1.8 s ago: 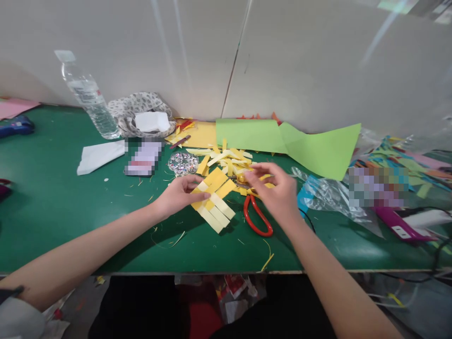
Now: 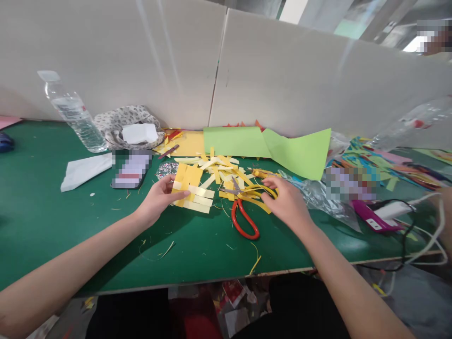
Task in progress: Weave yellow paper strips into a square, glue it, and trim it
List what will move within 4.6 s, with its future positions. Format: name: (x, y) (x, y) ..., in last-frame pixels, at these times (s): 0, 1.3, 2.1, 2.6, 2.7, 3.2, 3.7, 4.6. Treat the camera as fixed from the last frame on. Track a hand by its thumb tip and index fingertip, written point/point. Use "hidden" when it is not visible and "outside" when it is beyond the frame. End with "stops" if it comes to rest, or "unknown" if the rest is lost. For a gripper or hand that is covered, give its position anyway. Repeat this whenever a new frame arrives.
woven yellow paper square: (191, 190) (192, 197) (196, 202) (188, 184) (188, 184) (188, 184) (195, 201) (174, 184)
long yellow paper strip: hidden hidden (254, 189) (236, 202) (232, 207) (226, 199) hidden hidden
left hand: (191, 193)/(187, 181) (191, 196)/(192, 172) (194, 198)/(191, 168) (187, 186)/(184, 174) (187, 186)/(184, 173) (188, 187)/(184, 174) (196, 198)/(195, 190) (183, 184)/(185, 181)
right hand: (265, 192)/(262, 182) (251, 204)/(248, 202) (238, 203)/(236, 185) (246, 173)/(235, 188) (230, 188)/(226, 196) (230, 211)/(225, 217) (236, 181)/(235, 164) (230, 212)/(212, 187)

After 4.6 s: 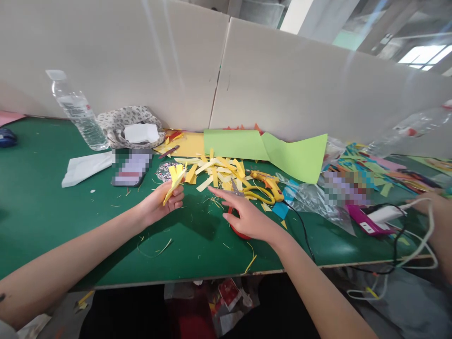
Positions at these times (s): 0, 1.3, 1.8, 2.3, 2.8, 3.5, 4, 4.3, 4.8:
woven yellow paper square: (174, 183) (180, 181) (193, 190) (191, 190) (194, 201) (195, 202) (195, 204) (194, 205) (195, 209)
scissors with red and yellow handles: (241, 198) (245, 196) (249, 182) (222, 198) (215, 203) (215, 205) (216, 205) stops
left hand: (182, 183)/(184, 180) (179, 180)/(178, 180) (191, 189)/(193, 185) (188, 188)/(190, 183) (193, 198)/(195, 194) (192, 199)/(196, 196) (192, 198)/(198, 194) (192, 199)/(197, 196) (193, 202)/(199, 199)
right hand: (227, 211)/(210, 186) (255, 205)/(252, 188) (241, 187)/(255, 169) (220, 204)/(225, 178) (213, 210)/(216, 180) (211, 214)/(213, 184) (213, 213)/(215, 186) (214, 215)/(215, 190) (217, 217)/(217, 192)

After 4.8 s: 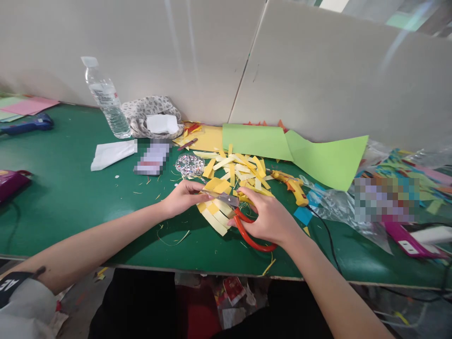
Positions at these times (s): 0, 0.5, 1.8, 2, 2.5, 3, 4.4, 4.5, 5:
woven yellow paper square: (215, 205) (216, 207) (217, 201) (216, 197) (209, 179) (199, 168) (206, 179) stops
scissors with red and yellow handles: (239, 206) (240, 208) (263, 185) (256, 190) (262, 183) (239, 197) (230, 201) stops
left hand: (215, 198)/(219, 195) (215, 200)/(219, 196) (214, 190)/(215, 193) (213, 187)/(213, 191) (210, 185)/(207, 174) (201, 171)/(200, 168) (212, 187)/(212, 178) stops
right hand: (237, 216)/(237, 189) (238, 217)/(238, 191) (249, 191)/(259, 174) (247, 194)/(266, 173) (251, 189)/(271, 167) (231, 205)/(241, 179) (220, 207)/(237, 181) (220, 208)/(236, 181) (220, 209)/(235, 187)

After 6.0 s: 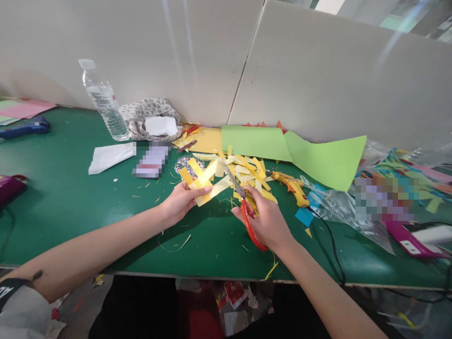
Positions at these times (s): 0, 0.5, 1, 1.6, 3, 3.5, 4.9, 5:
scissors with red and yellow handles: (246, 202) (239, 211) (237, 211) (235, 210) (239, 207) (263, 195) (248, 204) (248, 203)
left hand: (212, 188)/(211, 181) (207, 180)/(205, 176) (211, 186)/(211, 179) (216, 192)/(216, 184) (213, 189)/(216, 182) (212, 186)/(213, 180) (215, 191)/(211, 186) (215, 191)/(211, 187)
right hand: (233, 206)/(241, 190) (231, 217)/(241, 196) (232, 218)/(240, 197) (228, 217)/(237, 198) (229, 216)/(240, 198) (252, 198)/(261, 187) (237, 211)/(245, 190) (237, 211)/(245, 191)

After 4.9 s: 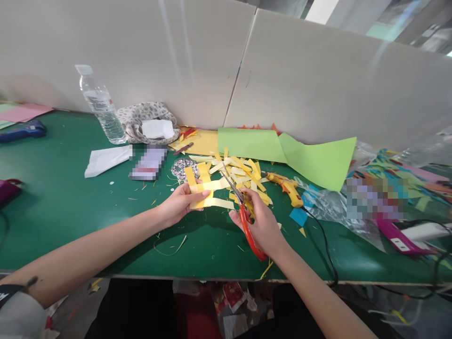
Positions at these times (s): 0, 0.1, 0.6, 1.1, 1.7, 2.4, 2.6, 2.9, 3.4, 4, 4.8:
woven yellow paper square: (203, 190) (203, 190) (203, 190) (211, 212) (210, 208) (214, 203) (209, 200) (205, 195) (204, 204) stops
scissors with red and yellow handles: (243, 204) (243, 204) (243, 205) (239, 202) (252, 189) (269, 179) (260, 186) (226, 205) (220, 206) stops
left hand: (210, 192)/(207, 188) (210, 192)/(207, 188) (210, 192)/(206, 187) (214, 215)/(213, 203) (215, 213)/(212, 201) (207, 187)/(214, 191) (204, 184)/(201, 186) (200, 180)/(197, 181) (204, 185)/(200, 186) stops
right hand: (232, 212)/(240, 191) (232, 212)/(240, 192) (231, 211)/(240, 199) (228, 214)/(234, 192) (236, 195)/(245, 181) (247, 185)/(268, 169) (241, 191)/(259, 169) (211, 217)/(227, 188) (211, 215)/(224, 191) (210, 216)/(221, 194) (210, 212)/(220, 196)

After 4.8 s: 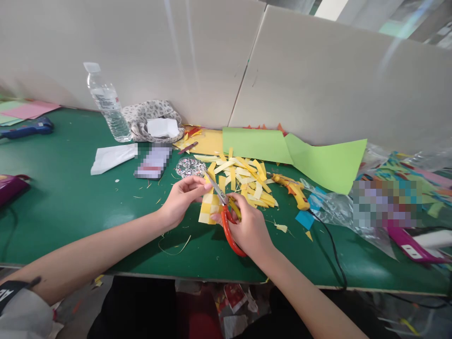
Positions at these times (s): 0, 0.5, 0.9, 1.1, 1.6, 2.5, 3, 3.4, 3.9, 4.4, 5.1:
woven yellow paper square: (210, 207) (209, 208) (205, 208) (204, 210) (205, 213) (210, 203) (206, 199) (205, 202) (205, 204) (206, 210) (216, 216)
scissors with red and yellow handles: (226, 206) (225, 208) (225, 209) (224, 209) (226, 209) (237, 196) (230, 203) (230, 205) (231, 207) (231, 207) (239, 195)
left hand: (211, 185)/(207, 185) (206, 180)/(204, 182) (204, 179)/(204, 183) (206, 182)/(204, 185) (207, 183)/(206, 186) (216, 196)/(209, 183) (211, 185)/(208, 185) (213, 188)/(209, 189) (213, 187)/(209, 188) (218, 196)/(212, 198) (226, 217)/(222, 197)
right hand: (216, 212)/(225, 197) (215, 215)/(224, 200) (215, 217)/(225, 199) (215, 216)/(226, 196) (215, 215)/(226, 196) (227, 204)/(239, 188) (220, 211)/(232, 188) (220, 213)/(230, 192) (221, 211)/(229, 200) (222, 212)/(230, 200) (225, 201)/(232, 184)

